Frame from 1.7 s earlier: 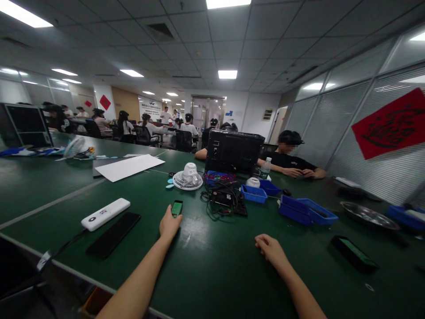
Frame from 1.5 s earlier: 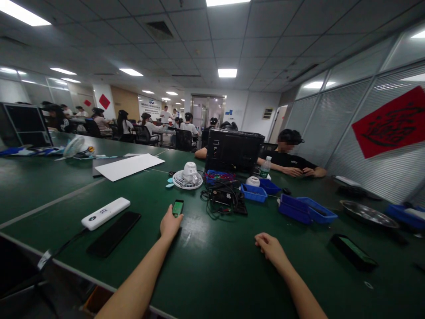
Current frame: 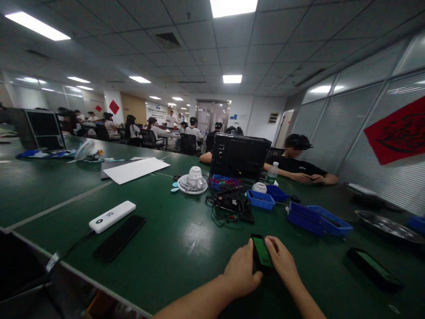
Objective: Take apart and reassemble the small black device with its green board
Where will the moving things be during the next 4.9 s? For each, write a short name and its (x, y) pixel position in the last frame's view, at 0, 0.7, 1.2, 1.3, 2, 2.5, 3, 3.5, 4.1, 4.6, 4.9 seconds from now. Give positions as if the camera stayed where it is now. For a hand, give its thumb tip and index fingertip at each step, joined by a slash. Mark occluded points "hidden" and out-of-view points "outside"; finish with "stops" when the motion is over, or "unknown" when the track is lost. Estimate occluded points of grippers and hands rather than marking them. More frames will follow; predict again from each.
black plastic device housing: (261, 254) (276, 251) (276, 250) (277, 250) (275, 247) (279, 247) (285, 247) (294, 251) (301, 234) (261, 236) (261, 243)
green circuit board: (262, 252) (277, 248) (277, 248) (278, 248) (276, 246) hidden hidden hidden (291, 247) (301, 254) (294, 242)
left hand: (261, 276)/(252, 241) (258, 271)/(261, 263) (255, 270)/(260, 262) (255, 270)/(261, 261) (255, 270)/(260, 263) (256, 271)/(260, 264) (256, 271)/(261, 265) (255, 271)/(260, 265) (248, 258)/(253, 252) (244, 253)/(248, 249) (244, 253)/(247, 247)
right hand: (267, 240)/(265, 240) (273, 246)/(277, 238) (274, 249)/(280, 241) (274, 249)/(281, 241) (270, 250)/(280, 240) (286, 247)/(290, 241) (285, 251)/(291, 243) (303, 247)/(304, 249) (298, 241)/(310, 233) (257, 251)/(255, 241) (293, 242)/(294, 239)

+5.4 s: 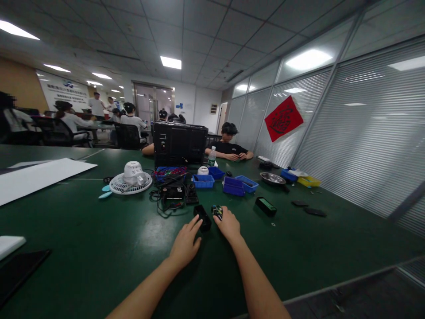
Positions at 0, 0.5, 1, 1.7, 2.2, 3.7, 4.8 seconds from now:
black plastic device housing: (203, 217) (202, 218) (203, 221) (204, 221) (203, 220) (204, 220) (190, 222)
green circuit board: (217, 212) (212, 214) (218, 211) (207, 213) (206, 215) (205, 218) (190, 220)
left hand: (198, 239)/(203, 221) (200, 232)/(204, 225) (203, 235)/(208, 233) (196, 230)/(195, 221) (196, 229)/(195, 220) (197, 229)/(196, 220) (192, 228)/(189, 212)
right hand: (217, 216)/(222, 210) (212, 220)/(217, 214) (218, 214)/(221, 208) (209, 217)/(209, 210) (206, 219)/(207, 213) (204, 221)/(207, 217) (198, 221)/(195, 219)

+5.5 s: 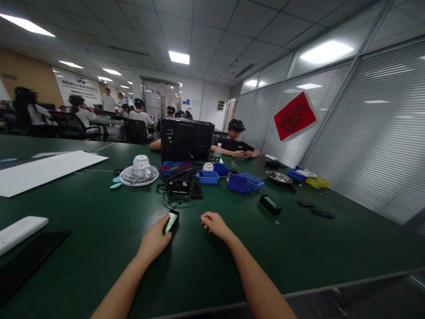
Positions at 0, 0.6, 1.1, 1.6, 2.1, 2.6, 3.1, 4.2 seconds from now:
black plastic device housing: (171, 222) (114, 215) (114, 214) (135, 216) (190, 218) (203, 215) (218, 211) (230, 210)
green circuit board: (171, 222) (114, 213) (114, 212) (134, 215) (190, 216) (204, 214) (219, 209) hidden
left hand: (168, 233)/(169, 215) (122, 216)/(102, 209) (121, 216)/(105, 214) (140, 219)/(127, 215) (193, 226)/(185, 214) (194, 226)/(193, 215) stops
right hand: (202, 219)/(200, 220) (203, 221)/(200, 220) (207, 213)/(211, 225) (186, 236)/(192, 243) (205, 212)/(210, 223) (202, 221)/(205, 207) (217, 214)/(222, 204) (232, 208)/(234, 206)

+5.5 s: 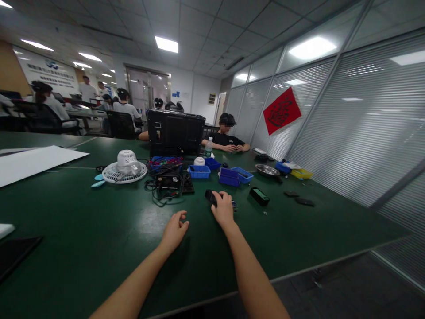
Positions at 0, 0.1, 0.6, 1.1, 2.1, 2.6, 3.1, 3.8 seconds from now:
green circuit board: (234, 206) (234, 206) (227, 205) (220, 204) (221, 201) (224, 198) (211, 196) (209, 199)
right hand: (216, 204)/(215, 192) (214, 206)/(210, 197) (223, 198)/(223, 196) (227, 200)/(228, 199) (220, 206)/(226, 198) (223, 200)/(228, 197) (210, 200)/(214, 192) (208, 202)/(212, 196)

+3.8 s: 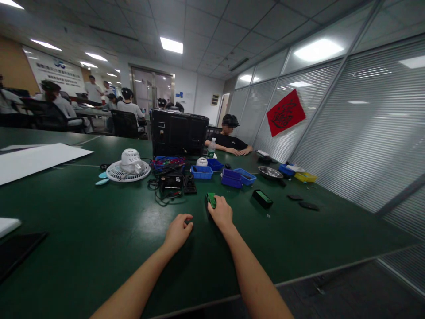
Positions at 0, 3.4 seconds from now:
black plastic device housing: (211, 206) (177, 217)
green circuit board: (212, 200) (178, 216)
left hand: (190, 224)/(192, 218) (146, 277)/(158, 265)
right hand: (210, 203)/(215, 197) (172, 230)/(179, 211)

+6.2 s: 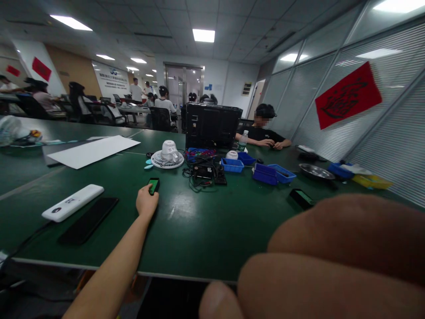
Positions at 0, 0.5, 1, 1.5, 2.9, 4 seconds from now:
black plastic device housing: (153, 187) (167, 189) (180, 192) (209, 199) (249, 196) (253, 197)
green circuit board: (153, 185) (167, 188) (180, 191) (209, 197) hidden hidden

